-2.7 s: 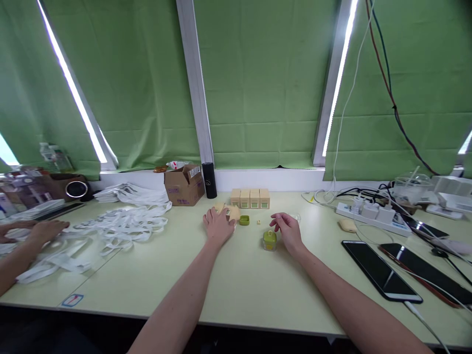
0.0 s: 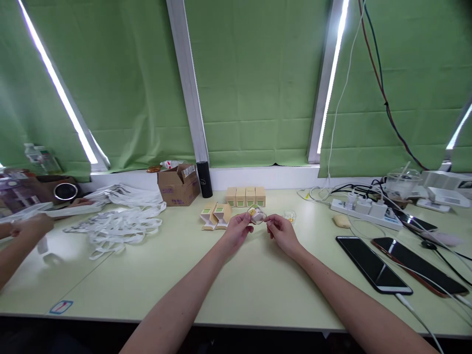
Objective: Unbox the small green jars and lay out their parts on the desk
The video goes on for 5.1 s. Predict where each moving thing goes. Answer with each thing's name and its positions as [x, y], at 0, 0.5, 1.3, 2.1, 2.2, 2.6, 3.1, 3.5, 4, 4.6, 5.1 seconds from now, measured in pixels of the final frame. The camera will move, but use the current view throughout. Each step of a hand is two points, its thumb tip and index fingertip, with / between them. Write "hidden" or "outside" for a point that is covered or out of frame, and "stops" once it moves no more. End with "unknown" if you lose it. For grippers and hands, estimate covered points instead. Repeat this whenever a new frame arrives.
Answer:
green jar lid: [254, 211] [258, 216] [261, 213] [255, 219] [255, 221] [258, 221] [259, 223] [255, 218] [240, 213] stops
clear square jar body: [258, 218] [259, 222] [259, 218] [261, 218] [262, 220] [264, 220] [264, 222] [263, 220] [261, 220] [305, 211] [297, 213]
white inner cup: hidden hidden hidden [261, 218] [261, 220] hidden hidden hidden [246, 210] stops
left hand: [252, 214]/[258, 219] [259, 220]/[251, 217] [253, 216]/[255, 215] [262, 230]/[256, 214] [260, 230]/[256, 215] [253, 227]/[256, 212] [255, 222]/[260, 220] [250, 217]/[250, 218] [240, 212]/[236, 214] stops
right hand: [266, 222]/[265, 223] [257, 227]/[261, 214] [266, 220]/[265, 215] [261, 229]/[267, 210] [261, 229]/[266, 211] [265, 227]/[261, 215] [262, 231]/[258, 215] [262, 228]/[259, 214] [264, 229]/[263, 215] [311, 217]/[307, 208] [299, 218]/[293, 211]

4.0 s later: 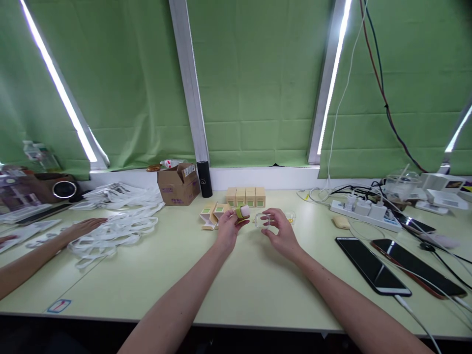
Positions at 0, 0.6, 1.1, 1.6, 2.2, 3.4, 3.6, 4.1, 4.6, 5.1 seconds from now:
green jar lid: [240, 213] [237, 212] [237, 211] [237, 213] [239, 213] [259, 225] [258, 220] [255, 213] stops
clear square jar body: [261, 220] [304, 211] [297, 214] hidden hidden [298, 214] stops
white inner cup: [246, 210] [243, 209] [243, 210] [243, 210] [245, 211] [253, 222] [254, 224] [256, 220] [262, 217] [259, 221]
left hand: [240, 212]/[236, 214] [238, 213]/[234, 214] [237, 213]/[235, 213] [237, 212]/[233, 214] [240, 215]/[237, 215] [257, 219]/[259, 217] [256, 220]/[255, 213] [253, 216]/[249, 216] [254, 215]/[251, 215] [258, 223]/[257, 214]
right hand: [263, 229]/[263, 215] [310, 218]/[306, 208] [298, 219]/[293, 211] [292, 217]/[290, 216] [280, 207]/[274, 201] [261, 232]/[254, 218] [264, 226]/[261, 209] [261, 227]/[255, 221] [265, 222]/[260, 212] [263, 225]/[255, 215]

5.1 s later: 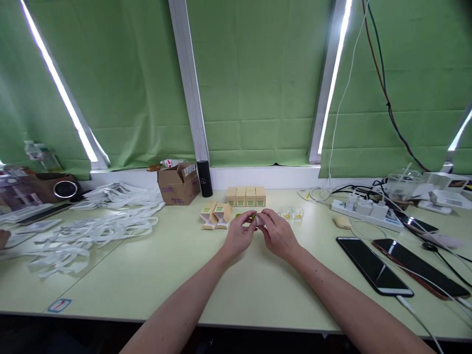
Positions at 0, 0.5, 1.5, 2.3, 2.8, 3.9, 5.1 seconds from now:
left hand: [258, 222]/[257, 214] [255, 224]/[258, 215] [256, 223]/[257, 217] [260, 228]/[253, 220] [255, 222]/[258, 214] [253, 214]/[254, 213] [257, 224]/[264, 214]

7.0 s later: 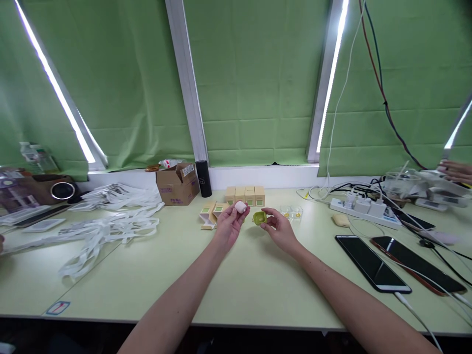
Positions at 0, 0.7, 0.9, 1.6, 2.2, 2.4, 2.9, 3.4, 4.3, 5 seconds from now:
green jar lid: [260, 217] [255, 239] stops
white inner cup: [240, 206] [247, 213] [250, 216] [258, 204] [261, 212] stops
left hand: [238, 207]/[241, 203] [249, 216]/[246, 207] [249, 219]/[250, 211] [251, 214]/[248, 205] [246, 218]/[247, 210] stops
right hand: [261, 224]/[261, 212] [264, 246]/[256, 235] [264, 248]/[257, 237] [259, 209]/[256, 202] [266, 215]/[262, 210] [273, 219]/[269, 210] [281, 223]/[274, 218] [277, 215]/[272, 211] [268, 213]/[264, 209] [263, 219]/[260, 225]

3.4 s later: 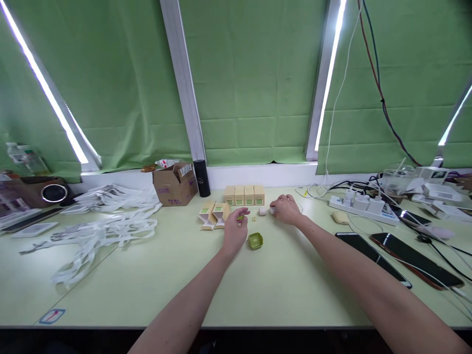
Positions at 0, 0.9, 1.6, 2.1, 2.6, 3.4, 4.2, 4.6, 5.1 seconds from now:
green jar lid: [255, 241] [255, 241] [255, 241] [256, 239] [257, 226] [257, 214] [264, 217] stops
left hand: [246, 218]/[248, 210] [247, 218]/[248, 210] [244, 217]/[245, 210] [242, 218]/[245, 213] [243, 223]/[248, 212] [252, 217]/[252, 215] [257, 223]/[256, 224] [254, 220]/[257, 215] [253, 222]/[256, 221]
right hand: [277, 214]/[271, 210] [267, 212]/[264, 208] [264, 219]/[261, 225] [260, 253]/[254, 234] [260, 234]/[256, 221] [260, 228]/[259, 208] [265, 219]/[262, 212] [266, 219]/[261, 213] [264, 219]/[260, 216]

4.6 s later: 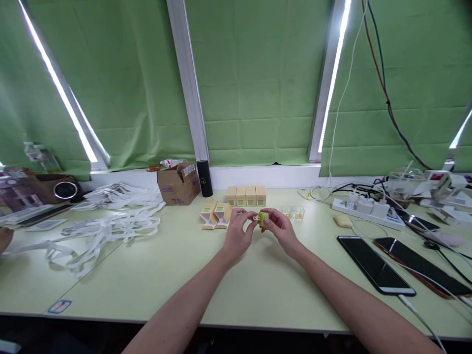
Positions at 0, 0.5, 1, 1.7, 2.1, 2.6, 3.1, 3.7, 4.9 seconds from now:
green jar lid: [263, 218] [262, 220] [260, 222] [262, 218] [260, 219] [259, 220] [260, 223] [259, 222] [248, 210]
left hand: [254, 221]/[257, 215] [253, 222]/[256, 221] [252, 223]/[255, 227] [256, 225]/[255, 210] [258, 227]/[259, 214] [257, 226]/[259, 214] [259, 228]/[265, 217] [259, 227]/[263, 214] [247, 216]/[245, 204]
right hand: [265, 219]/[262, 213] [264, 220]/[260, 216] [262, 222]/[258, 219] [261, 224]/[262, 214] [263, 224]/[258, 215] [264, 225]/[257, 217] [268, 222]/[261, 224] [268, 221]/[262, 226] [266, 224]/[261, 229]

